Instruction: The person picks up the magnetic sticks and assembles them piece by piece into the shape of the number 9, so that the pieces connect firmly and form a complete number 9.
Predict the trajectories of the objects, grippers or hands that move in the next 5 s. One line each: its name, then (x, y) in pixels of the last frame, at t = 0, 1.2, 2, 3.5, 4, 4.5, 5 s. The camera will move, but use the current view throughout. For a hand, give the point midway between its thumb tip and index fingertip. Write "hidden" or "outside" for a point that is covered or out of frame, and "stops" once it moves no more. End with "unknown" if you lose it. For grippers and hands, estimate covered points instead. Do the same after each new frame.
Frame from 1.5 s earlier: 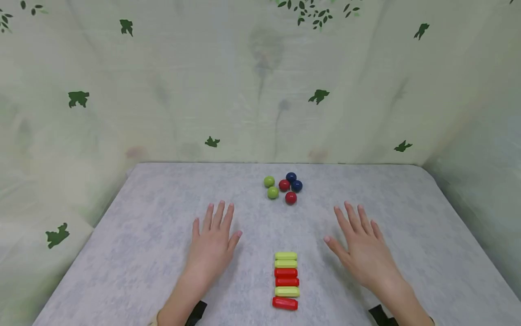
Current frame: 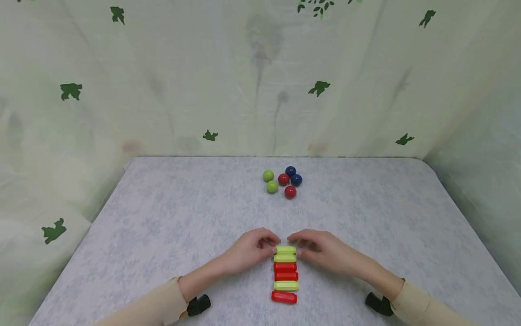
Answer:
yellow-green magnetic stick: (286, 250) (284, 235) (278, 209) stops
red magnetic ball: (290, 192) (290, 192) (290, 192) (296, 210) stops
left hand: (271, 246) (272, 236) (267, 210) (267, 209) (266, 209) (264, 188) (268, 189)
right hand: (284, 247) (282, 235) (275, 210) (287, 209) stops

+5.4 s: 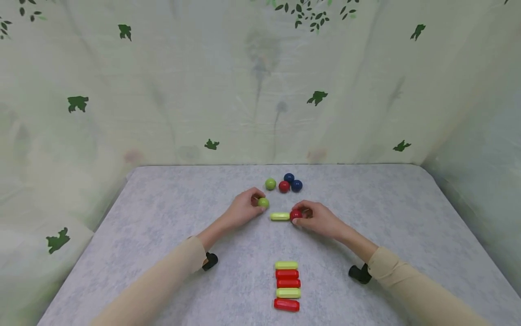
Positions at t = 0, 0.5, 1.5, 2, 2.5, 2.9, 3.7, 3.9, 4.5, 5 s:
yellow-green magnetic stick: (287, 265) (287, 265) (287, 265) (287, 265) (287, 265) (287, 265) (287, 265) (287, 265) (286, 259) (272, 234)
green magnetic ball: (263, 204) (263, 214) stops
left hand: (258, 203) (257, 214) (260, 215) (258, 214) stops
right hand: (285, 216) (285, 217) (286, 217) (286, 216) (285, 216) (286, 217) (292, 229) (284, 251) (275, 257) (263, 232)

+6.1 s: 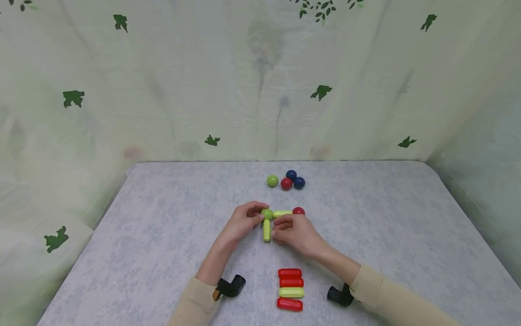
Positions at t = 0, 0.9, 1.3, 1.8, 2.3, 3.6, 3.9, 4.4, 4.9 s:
blue magnetic ball: (300, 183) (299, 183) (302, 180) (290, 225) (271, 249) (264, 245) stops
right hand: (265, 228) (291, 179) (292, 180) (280, 226) (263, 249) (281, 227) (286, 218) (286, 258) (283, 271)

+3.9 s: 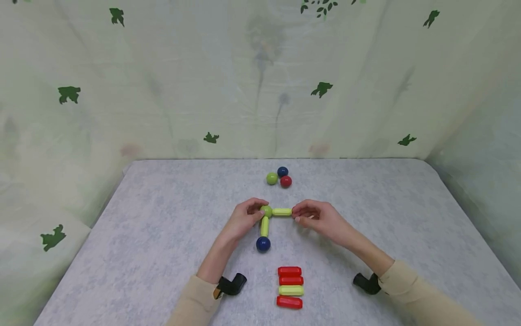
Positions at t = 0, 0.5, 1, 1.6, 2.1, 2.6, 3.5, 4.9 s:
red magnetic stick: (290, 272) (290, 272) (289, 271) (284, 246) stops
red magnetic stick: (291, 281) (291, 281) (291, 281) (291, 281) (291, 281) (291, 281) (297, 270) (299, 228)
right hand: (286, 217) (285, 256) (282, 270) (279, 245) (276, 243) (285, 262) (286, 269) (292, 228)

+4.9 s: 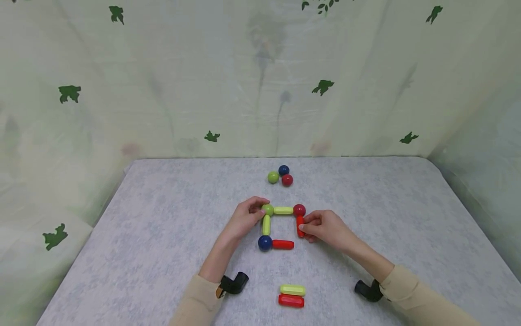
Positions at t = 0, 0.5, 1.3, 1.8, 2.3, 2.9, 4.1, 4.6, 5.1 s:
red magnetic ball: (287, 180) (287, 180) (287, 180) (287, 180) (287, 180) (288, 181) (315, 202) (311, 224) (309, 238)
left hand: (259, 206) (260, 206) (259, 233) (262, 241) stops
right hand: (294, 226) (294, 227) (293, 227) (298, 222) (292, 184) (279, 181) (305, 203) (301, 225) (299, 238)

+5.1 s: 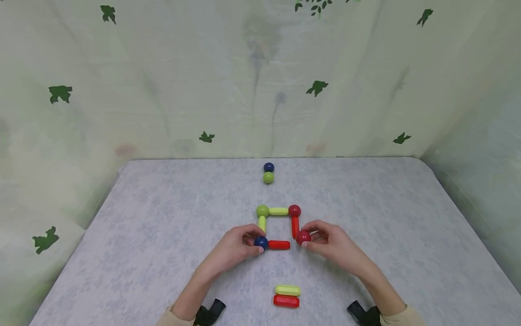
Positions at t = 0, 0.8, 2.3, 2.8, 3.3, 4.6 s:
yellow-green magnetic stick: (287, 291) (287, 291) (287, 291) (287, 291) (287, 291) (304, 269)
right hand: (294, 238) (289, 245) (287, 226) (290, 225) (291, 258) (294, 267)

